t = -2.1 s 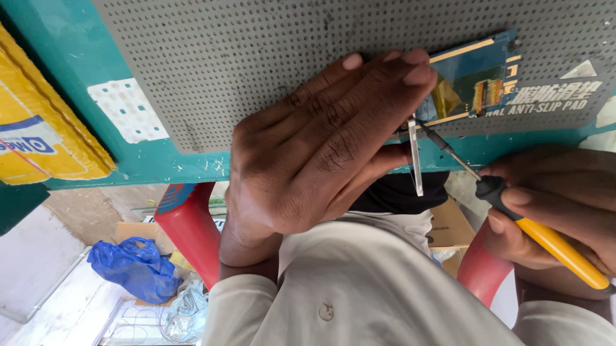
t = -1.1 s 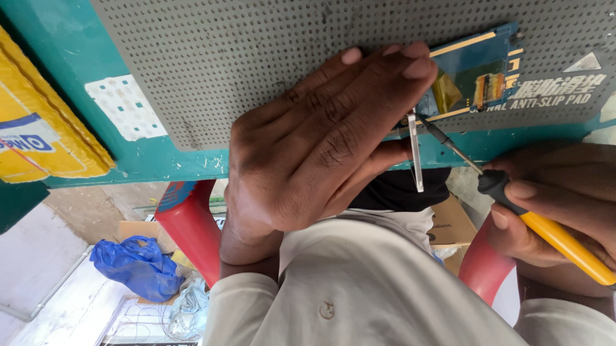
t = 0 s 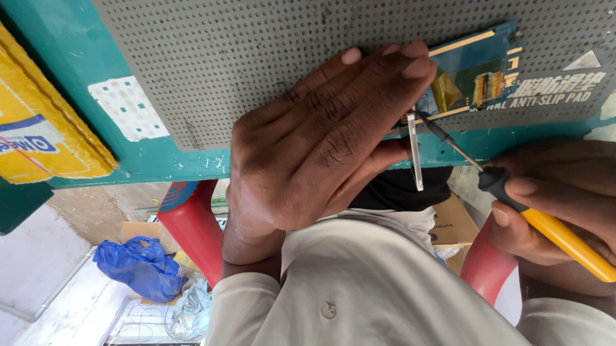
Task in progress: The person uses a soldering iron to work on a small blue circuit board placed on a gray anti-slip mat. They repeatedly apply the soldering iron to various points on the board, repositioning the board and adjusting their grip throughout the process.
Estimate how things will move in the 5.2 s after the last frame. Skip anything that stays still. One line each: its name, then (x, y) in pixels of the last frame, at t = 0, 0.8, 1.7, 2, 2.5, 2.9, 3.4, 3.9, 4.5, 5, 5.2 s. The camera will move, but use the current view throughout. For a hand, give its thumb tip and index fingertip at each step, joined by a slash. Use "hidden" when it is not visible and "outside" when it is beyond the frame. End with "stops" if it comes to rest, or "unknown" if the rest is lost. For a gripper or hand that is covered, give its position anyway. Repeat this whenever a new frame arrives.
right hand: (492, 205)/(523, 185) (500, 207)/(525, 188) (500, 212)/(531, 192) (499, 203)/(527, 184) (498, 201)/(526, 181) (496, 211)/(528, 188) (500, 198)/(527, 179) (496, 203)/(523, 179) (502, 206)/(531, 189) (500, 198)/(532, 177) (502, 197)/(532, 179)

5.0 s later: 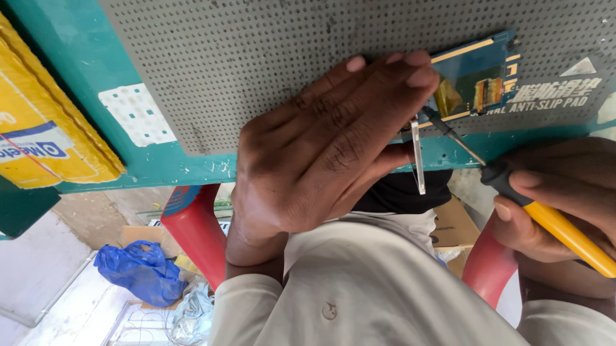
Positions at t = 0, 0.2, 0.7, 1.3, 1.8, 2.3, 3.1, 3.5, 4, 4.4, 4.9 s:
yellow and black soldering iron: (506, 185) (504, 184) (585, 198) outside (606, 171) (606, 176) outside outside outside outside outside
blue circuit board: (459, 84) (456, 83) (448, 88) (443, 101) (440, 102) (440, 100) (501, 69) (509, 71) (393, 120) (390, 110) (388, 110)
small LCD screen: (418, 154) (415, 152) (409, 149) (397, 155) (389, 143) (397, 145) (455, 85) (456, 86) (467, 87) (461, 78) (461, 78)
left hand: (414, 147)/(409, 68) (416, 146)/(406, 69) (415, 153)/(400, 66) (412, 155)/(406, 89) (415, 153)/(393, 90) (418, 154)/(402, 83) (432, 131)/(431, 50) (435, 136)/(426, 53) (434, 134)/(412, 59) (421, 118)/(411, 63) (429, 113)/(411, 63)
right hand: (496, 198)/(526, 177) (497, 197)/(526, 179) (533, 218)/(537, 195) outside outside outside/(598, 186) outside/(615, 174) outside/(611, 167) outside outside outside

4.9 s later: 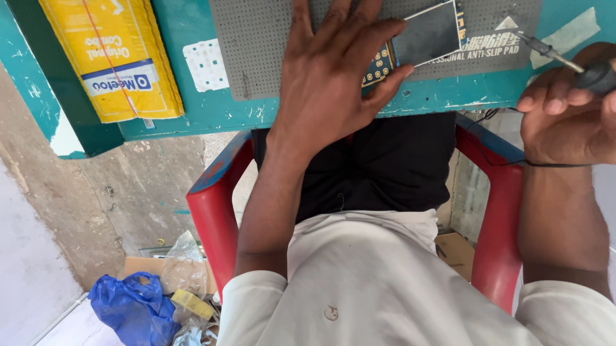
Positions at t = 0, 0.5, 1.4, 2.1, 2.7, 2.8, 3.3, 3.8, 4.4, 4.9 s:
yellow and black soldering iron: (597, 79) (587, 68) (579, 75) (574, 81) (604, 76) (601, 80) (595, 78) (598, 78) (576, 99) (575, 93)
blue circuit board: (381, 63) (377, 62) (377, 64) (445, 35) (365, 81) (366, 82) (372, 82) (413, 44) (408, 44) (425, 38)
small LCD screen: (425, 36) (421, 36) (418, 42) (419, 47) (419, 54) (420, 57) (423, 58) (375, 62) (362, 65) (362, 65)
left hand: (408, 65)/(394, 26) (418, 78)/outside (419, 65)/(412, 5) (425, 71)/(431, 13) (393, 52)/(453, 35) (395, 50)/(455, 36) (430, 29)/(445, 18) (359, 77)/(355, 70) (356, 127)/(362, 72) (367, 105)/(413, 46)
right hand: (614, 95)/(577, 98) (614, 89)/(605, 59) (610, 94)/(570, 86) (604, 100)/(564, 91) outside/(614, 67) outside/(609, 70) outside/(601, 71) outside/(580, 88) (598, 120)/(579, 90) (599, 117)/(576, 91)

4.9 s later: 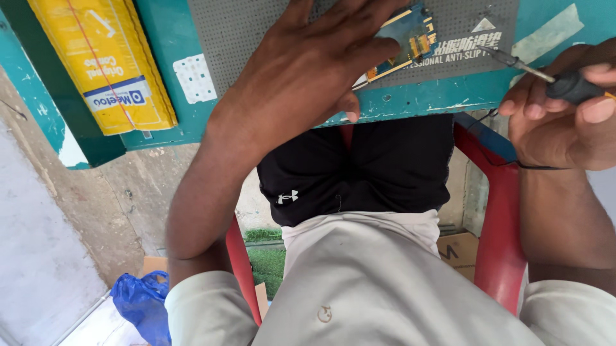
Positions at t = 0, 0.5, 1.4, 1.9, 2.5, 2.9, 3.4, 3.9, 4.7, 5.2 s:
yellow and black soldering iron: (572, 87) (575, 84) (567, 78) (567, 81) (568, 78) (567, 76) (563, 71) (571, 77) (570, 76) (575, 74)
blue circuit board: (402, 42) (401, 41) (388, 49) (399, 39) (402, 52) (387, 54) (387, 54) (426, 36) (388, 74) (364, 76)
small LCD screen: (360, 81) (354, 75) (342, 65) (349, 65) (361, 84) (346, 81) (336, 76) (404, 48) stops
left hand: (352, 111)/(391, 52) (339, 107)/(369, 68) (338, 100)/(354, 84) (358, 116)/(406, 45) (356, 117)/(382, 22) (347, 122)/(339, 27) (318, 112)/(299, 69) (415, 85)/outside (387, 90)/(391, 28) (388, 85)/(394, 44)
right hand: (598, 112)/(572, 85) (603, 111)/(559, 96) (593, 105)/(552, 94) (593, 100)/(562, 84) (594, 97)/(547, 99) (597, 99)/(552, 95) (594, 90)/(546, 95) (600, 97)/(561, 86) (602, 94)/(560, 81) (606, 90)/(585, 62)

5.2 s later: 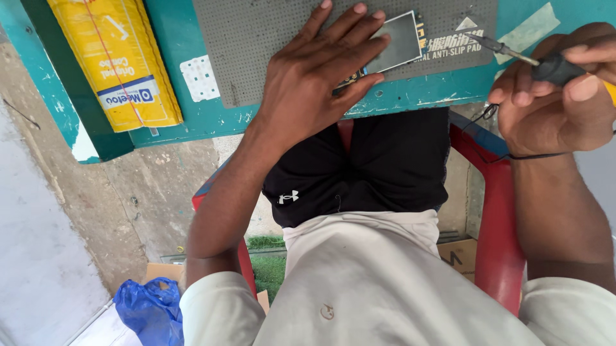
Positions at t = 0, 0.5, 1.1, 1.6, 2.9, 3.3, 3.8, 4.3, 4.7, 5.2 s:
yellow and black soldering iron: (555, 69) (560, 69) (559, 72) (564, 64) (594, 53) (600, 51) (607, 59) (595, 61) (594, 57) (521, 95)
blue circuit board: (357, 74) (357, 75) (420, 39) (318, 31) (312, 40) (314, 41) (311, 38) (308, 42) (307, 34) (300, 31)
small LCD screen: (394, 42) (393, 44) (395, 46) hidden hidden hidden hidden hidden (264, 6) (249, 22)
left hand: (379, 82)/(384, 42) (381, 89)/(381, 47) (393, 76)/(381, 19) (271, 22)/outside (305, 41)/(334, 10) (304, 42)/outside (267, 34)/outside (266, 34)/(322, 16) (274, 35)/(318, 4) (277, 49)/outside
right hand: (584, 83)/(563, 58) (590, 89)/(547, 85) (590, 84)/(550, 80) (595, 74)/(568, 70) outside/(575, 84) outside/(584, 79) outside/(591, 82) outside/(582, 91) outside/(582, 96) (531, 116)/(543, 91)

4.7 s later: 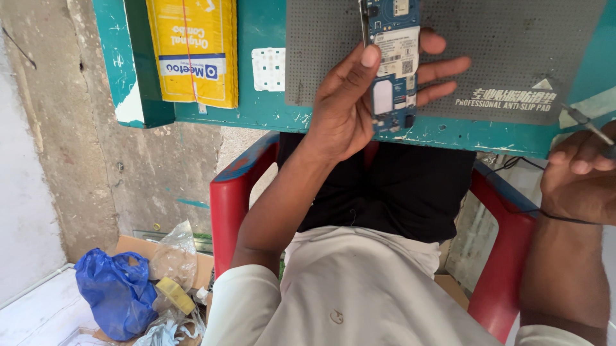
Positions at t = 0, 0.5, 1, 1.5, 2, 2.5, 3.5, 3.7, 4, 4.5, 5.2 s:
yellow and black soldering iron: (606, 142) (552, 161) (585, 153) (595, 149) (600, 147) (600, 147) (597, 143) stops
blue circuit board: (394, 60) (388, 55) (416, 58) (408, 60) (409, 63) (453, 63) (453, 47) (455, 45) (456, 40) (391, 38) (384, 33)
small LCD screen: (365, 24) (345, 34) hidden hidden hidden hidden hidden (447, 67) (451, 60) (456, 44) hidden
left hand: (366, 52)/(415, 36) (368, 65)/(398, 13) (421, 87)/(409, 23) (387, 93)/(387, 27) (381, 97)/(393, 34) (420, 97)/(428, 32) (427, 83)/(423, 30) (429, 78)/(425, 31) (435, 69)/(427, 28) (440, 43)/(418, 34) (427, 41)/(418, 36)
right hand: outside/(589, 173) (558, 182)/(573, 162) (597, 169)/(587, 155) (609, 170)/(595, 155) (611, 170)/(601, 150) outside/(613, 145) (615, 161)/(615, 135) (614, 161)/(615, 137) outside/(615, 136) outside/(609, 132) (615, 169)/(607, 137)

